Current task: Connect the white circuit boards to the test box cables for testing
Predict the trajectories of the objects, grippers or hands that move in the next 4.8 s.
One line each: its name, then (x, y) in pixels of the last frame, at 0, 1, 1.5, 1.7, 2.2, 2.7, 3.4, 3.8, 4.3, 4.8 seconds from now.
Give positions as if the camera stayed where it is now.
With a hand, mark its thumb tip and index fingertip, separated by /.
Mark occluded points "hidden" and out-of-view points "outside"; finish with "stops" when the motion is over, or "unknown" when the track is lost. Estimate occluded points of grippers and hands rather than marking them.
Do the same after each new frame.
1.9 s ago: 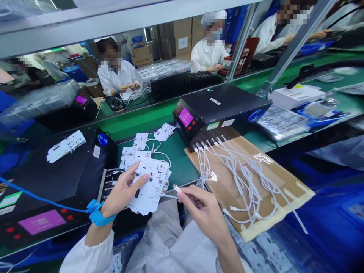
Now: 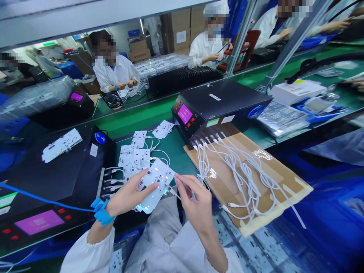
white circuit board: (156, 184) (166, 177) (169, 175) (167, 179) (166, 178) (177, 164) (188, 159) (191, 158) stops
white circuit board: hidden hidden hidden hidden hidden (148, 173) (151, 180) (173, 188) (191, 192) (192, 190)
white USB cable: (202, 171) (201, 170) (204, 169) (204, 169) (205, 171) (207, 172) (209, 170) (222, 170) stops
left hand: (159, 181)/(158, 173) (164, 185)/(165, 186) (165, 183)/(166, 183) (166, 179)/(168, 175) (166, 180)/(162, 170) (158, 161)/(150, 164) (157, 173)/(152, 171) (177, 184)/(172, 178) (196, 187)/(192, 180) (198, 185)/(193, 179)
right hand: (180, 181)/(175, 176) (167, 184)/(160, 180) (169, 181)/(163, 178) (171, 185)/(177, 178) (174, 193)/(173, 197) (181, 183)/(179, 190) (180, 175)/(182, 180) (253, 220)/(231, 203) (251, 213)/(240, 205) (246, 210)/(234, 203)

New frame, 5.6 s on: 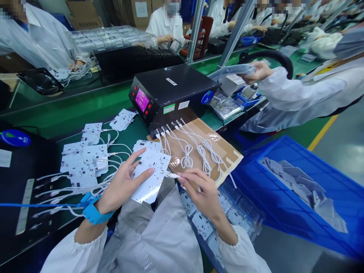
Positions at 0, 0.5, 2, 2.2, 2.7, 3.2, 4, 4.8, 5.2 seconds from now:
white circuit board: (151, 176) (148, 175) (157, 174) (162, 179) (163, 183) (161, 182) (160, 183) (176, 175) (178, 172)
left hand: (155, 166)/(146, 148) (152, 165)/(144, 149) (156, 170)/(150, 158) (163, 176)/(161, 163) (168, 179)/(168, 164) (164, 180)/(165, 167) (164, 177)/(166, 166) (156, 197)/(160, 176) outside
right hand: (182, 179)/(176, 175) (181, 180)/(175, 176) (197, 161)/(196, 159) (177, 166)/(171, 164) (172, 170)/(167, 169) (169, 171)/(165, 170) (169, 174)/(162, 168) (184, 192)/(178, 186) (175, 192)/(171, 183)

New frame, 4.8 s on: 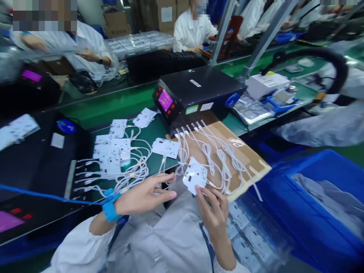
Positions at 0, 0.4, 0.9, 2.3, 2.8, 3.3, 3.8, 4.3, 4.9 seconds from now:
white circuit board: (144, 118) (144, 118) (144, 118) (148, 117) (150, 118) (143, 105) (167, 165) (166, 163) (163, 168)
white USB cable: (224, 165) (224, 165) (224, 165) (224, 165) (224, 165) (228, 164) (213, 154) (212, 154) (205, 157)
left hand: (178, 192)/(181, 174) (39, 141)/(10, 123) (39, 138)/(13, 124) (152, 114)/(147, 116) (157, 117)/(145, 115) (146, 106)/(140, 101) (165, 159)/(161, 141) (164, 158)/(161, 143) (166, 165)/(164, 149)
right hand: (203, 195)/(199, 187) (193, 193)/(190, 183) (196, 193)/(198, 186) (240, 224)/(219, 202) (239, 216)/(223, 204) (250, 188)/(245, 182) (221, 170)/(220, 167) (198, 177)/(196, 172) (195, 180)/(196, 175)

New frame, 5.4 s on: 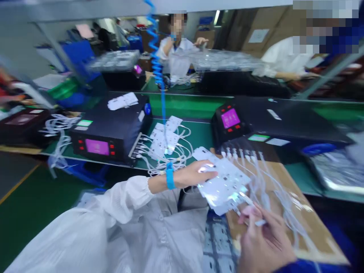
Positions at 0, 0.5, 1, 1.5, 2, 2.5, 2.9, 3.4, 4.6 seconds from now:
white circuit board: (225, 185) (235, 199) (243, 205) (241, 206) (251, 210) (269, 230) (249, 225) (248, 233) (248, 233)
white circuit board: (205, 159) hidden hidden hidden hidden (224, 211) (224, 191) (258, 212) (253, 209)
white USB cable: (262, 191) (262, 191) (265, 188) (265, 188) (270, 207) (293, 217) (283, 218) (293, 214) (293, 214)
white USB cable: (308, 216) (308, 216) (308, 216) (308, 216) (308, 216) (308, 216) (308, 216) (327, 231) (316, 226)
left hand: (222, 173)/(217, 169) (230, 187)/(225, 187) (237, 205)/(238, 199) (237, 207)/(243, 199) (239, 207)/(239, 199) (239, 218)/(231, 197) (231, 192)/(222, 172) (265, 211)/(255, 188) (262, 211)/(254, 188)
right hand: (250, 208)/(252, 205) (308, 214)/(275, 208) (243, 199)/(239, 194) (237, 199)/(233, 195) (247, 236)/(249, 232) (278, 269)/(276, 263) (258, 258)/(257, 248) (302, 257)/(290, 246) (279, 243)/(270, 232)

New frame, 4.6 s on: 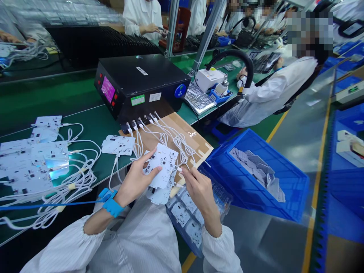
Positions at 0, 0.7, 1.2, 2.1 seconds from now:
white circuit board: (162, 165) (166, 164) (171, 166) (169, 168)
white USB cable: (187, 150) (189, 150) (177, 139) (177, 139)
left hand: (164, 164)/(158, 147) (169, 161)/(164, 151) (175, 160)/(170, 150) (174, 163)/(176, 151)
right hand: (184, 174)/(178, 170) (212, 146)/(211, 147) (178, 150)/(172, 150) (177, 151)/(174, 149)

